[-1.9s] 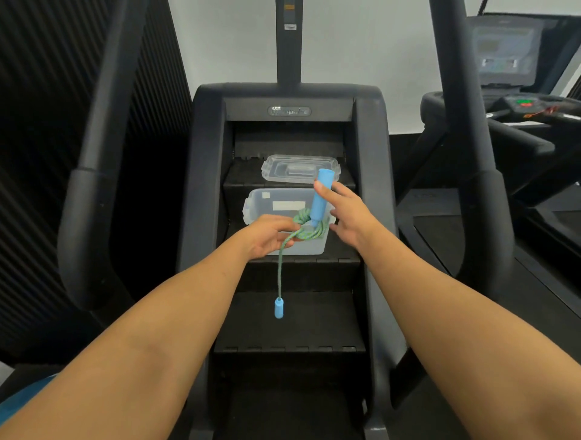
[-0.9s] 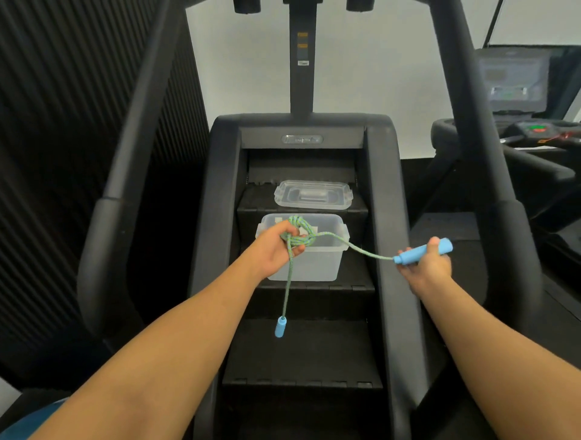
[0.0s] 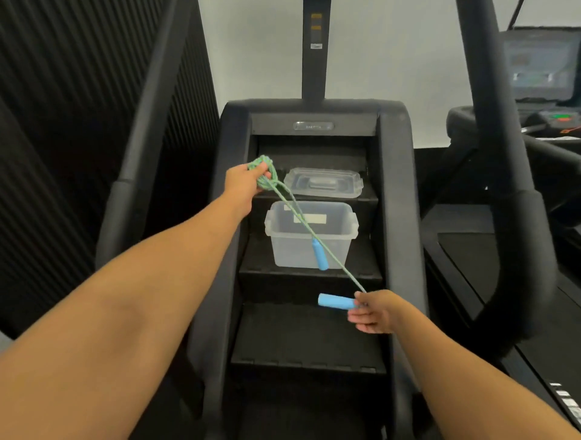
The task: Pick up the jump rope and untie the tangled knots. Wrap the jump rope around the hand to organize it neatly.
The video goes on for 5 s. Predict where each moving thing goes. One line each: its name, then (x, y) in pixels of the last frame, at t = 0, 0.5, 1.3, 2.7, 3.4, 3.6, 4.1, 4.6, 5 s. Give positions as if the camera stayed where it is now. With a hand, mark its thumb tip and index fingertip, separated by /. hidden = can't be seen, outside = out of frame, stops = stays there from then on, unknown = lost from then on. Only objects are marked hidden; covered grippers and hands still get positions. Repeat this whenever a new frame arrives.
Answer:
green jump rope with blue handles: (271, 181) (267, 206) (286, 244) (287, 253) (282, 222) (277, 224) (269, 231) (307, 237) (319, 227)
left hand: (267, 169)/(268, 171) (272, 195)/(272, 201) (296, 246)/(294, 247) (295, 258)/(300, 252) (280, 225)/(284, 218) (275, 228)/(278, 221) (270, 230)/(270, 225) (302, 223)/(310, 223) (319, 220)/(325, 220)
right hand: (354, 300)/(351, 307) (423, 249)/(416, 254) (287, 319)/(291, 327) (289, 266)/(281, 271) (365, 312)/(363, 313) (383, 321)/(378, 318) (409, 259)/(408, 266) (326, 233)/(324, 229) (330, 227)/(333, 234)

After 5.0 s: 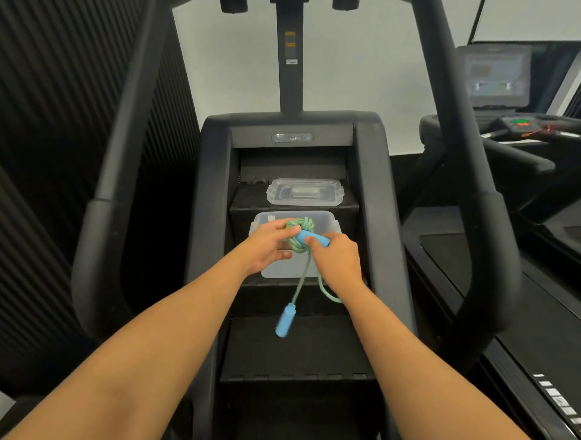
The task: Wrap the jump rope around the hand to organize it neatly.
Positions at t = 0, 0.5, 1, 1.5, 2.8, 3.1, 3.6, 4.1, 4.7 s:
green jump rope with blue handles: (300, 236) (307, 240) (311, 240) (309, 219) (300, 225) (285, 222) (280, 229) (296, 229) (322, 226)
left hand: (300, 230)/(306, 229) (308, 233)/(309, 235) (306, 230)/(313, 235) (300, 209)/(311, 217) (300, 216)/(303, 219) (283, 216)/(284, 210) (280, 230)/(283, 222) (292, 221)/(300, 214) (319, 219)/(327, 211)
right hand: (311, 236)/(314, 242) (315, 234)/(329, 226) (312, 237)/(321, 231) (327, 256)/(315, 279) (326, 280)/(330, 283) (358, 299)/(350, 295) (388, 262)/(385, 264) (308, 220)/(309, 218) (318, 224)/(327, 222)

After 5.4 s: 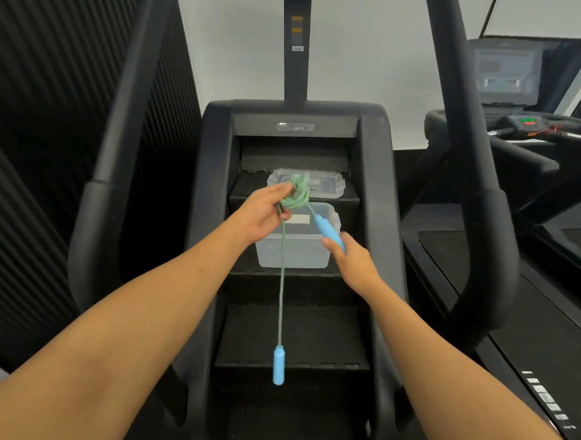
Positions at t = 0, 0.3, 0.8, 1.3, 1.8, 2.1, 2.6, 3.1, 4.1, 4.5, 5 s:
green jump rope with blue handles: (296, 195) (296, 211) (313, 223) (315, 227) (364, 177) (369, 133) (320, 287) (310, 316) (300, 315) (287, 304) (295, 303)
left hand: (291, 189)/(300, 190) (290, 204)/(297, 203) (311, 213)/(316, 215) (306, 207)/(310, 219) (273, 286)/(270, 288) (250, 276)/(252, 280) (263, 285)/(275, 291) (279, 318)/(280, 317) (272, 305)/(278, 310) (302, 300)/(283, 302) (296, 304)/(293, 296)
right hand: (325, 238)/(335, 252) (354, 318)/(366, 327) (333, 213)/(330, 208) (325, 232)/(318, 210) (373, 181)/(368, 164) (377, 132)/(370, 112) (327, 289)/(322, 271) (317, 318)/(313, 303) (304, 318)/(301, 302) (304, 310)/(295, 289) (302, 308)/(303, 295)

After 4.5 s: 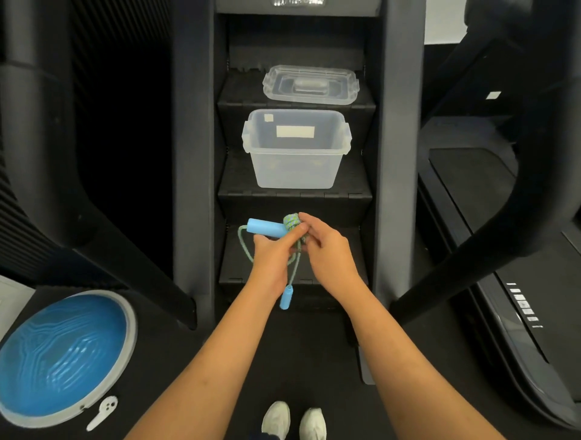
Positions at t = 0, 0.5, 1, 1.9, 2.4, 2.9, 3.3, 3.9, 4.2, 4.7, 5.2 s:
green jump rope with blue handles: (291, 230) (301, 229) (307, 221) (314, 212) (305, 214) (274, 219) (277, 218) (317, 211) (325, 204) stops
left hand: (309, 226)/(287, 227) (302, 230)/(298, 221) (302, 217)/(313, 222) (306, 218)/(320, 229) (294, 209)/(306, 222) (266, 220)/(272, 224) (271, 216)/(270, 216) (318, 200)/(322, 207) (333, 190)/(335, 195) (320, 185)/(330, 197) (317, 193)/(323, 202)
right hand: (310, 236)/(300, 213) (309, 234)/(310, 220) (316, 231)/(309, 208) (318, 220)/(310, 203) (311, 220)/(306, 191) (451, 143)/(429, 163) unknown

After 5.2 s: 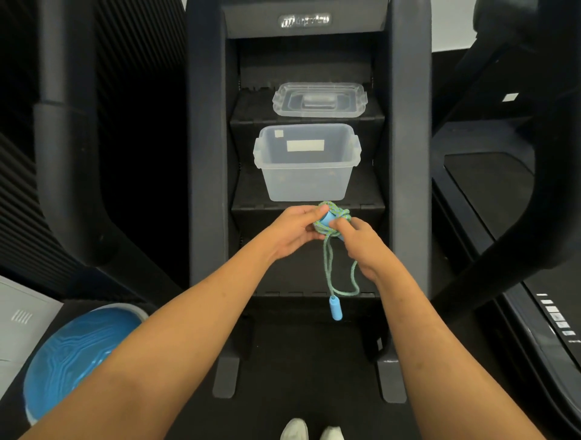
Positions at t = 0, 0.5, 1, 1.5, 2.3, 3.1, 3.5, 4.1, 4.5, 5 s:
green jump rope with blue handles: (331, 220) (332, 214) (319, 239) (301, 244) (320, 246) (324, 236) (325, 227) (290, 237) (252, 231) (279, 209)
left hand: (326, 208)/(333, 216) (328, 209)/(339, 210) (313, 227)/(319, 237) (297, 231)/(301, 238) (312, 233)/(318, 237) (311, 233)/(320, 232) (311, 216)/(320, 217) (281, 228)/(287, 232) (241, 230)/(245, 230) (272, 199)/(276, 200)
right hand: (332, 220)/(334, 232) (320, 209)/(332, 181) (336, 164)/(328, 163) (411, 101)/(412, 79) (311, 247)/(312, 250) (320, 232)/(319, 226) (307, 226)/(314, 209) (407, 148)/(396, 154) (491, 138)/(514, 119) (378, 215)/(382, 199)

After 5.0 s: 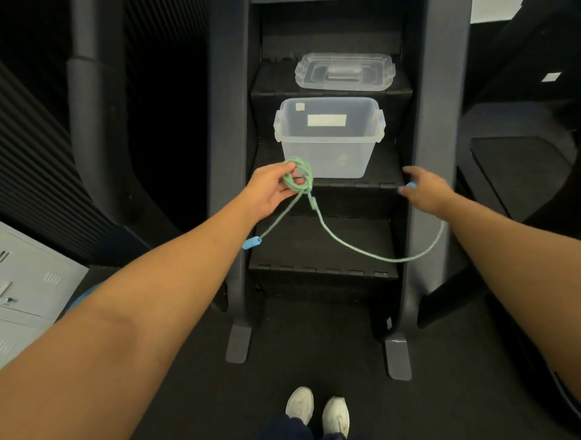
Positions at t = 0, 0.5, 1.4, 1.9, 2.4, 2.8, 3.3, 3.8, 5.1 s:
green jump rope with blue handles: (300, 180) (293, 162) (330, 163) (306, 159) (330, 167) (324, 175) (325, 182) (320, 203) (339, 210)
left hand: (294, 169)/(297, 170) (289, 148)/(291, 155) (324, 155)/(326, 154) (304, 139)/(310, 137) (332, 152)/(337, 151) (327, 161)/(331, 161) (323, 167)/(327, 170) (322, 202)/(327, 205) (333, 204)/(339, 199)
right hand: (400, 191)/(406, 174) (361, 203)/(366, 215) (316, 199)/(313, 195) (350, 264)/(341, 264) (339, 158)/(347, 163) (330, 175)/(341, 173) (343, 176)/(344, 167) (345, 55)/(326, 52) (352, 12)/(351, 45)

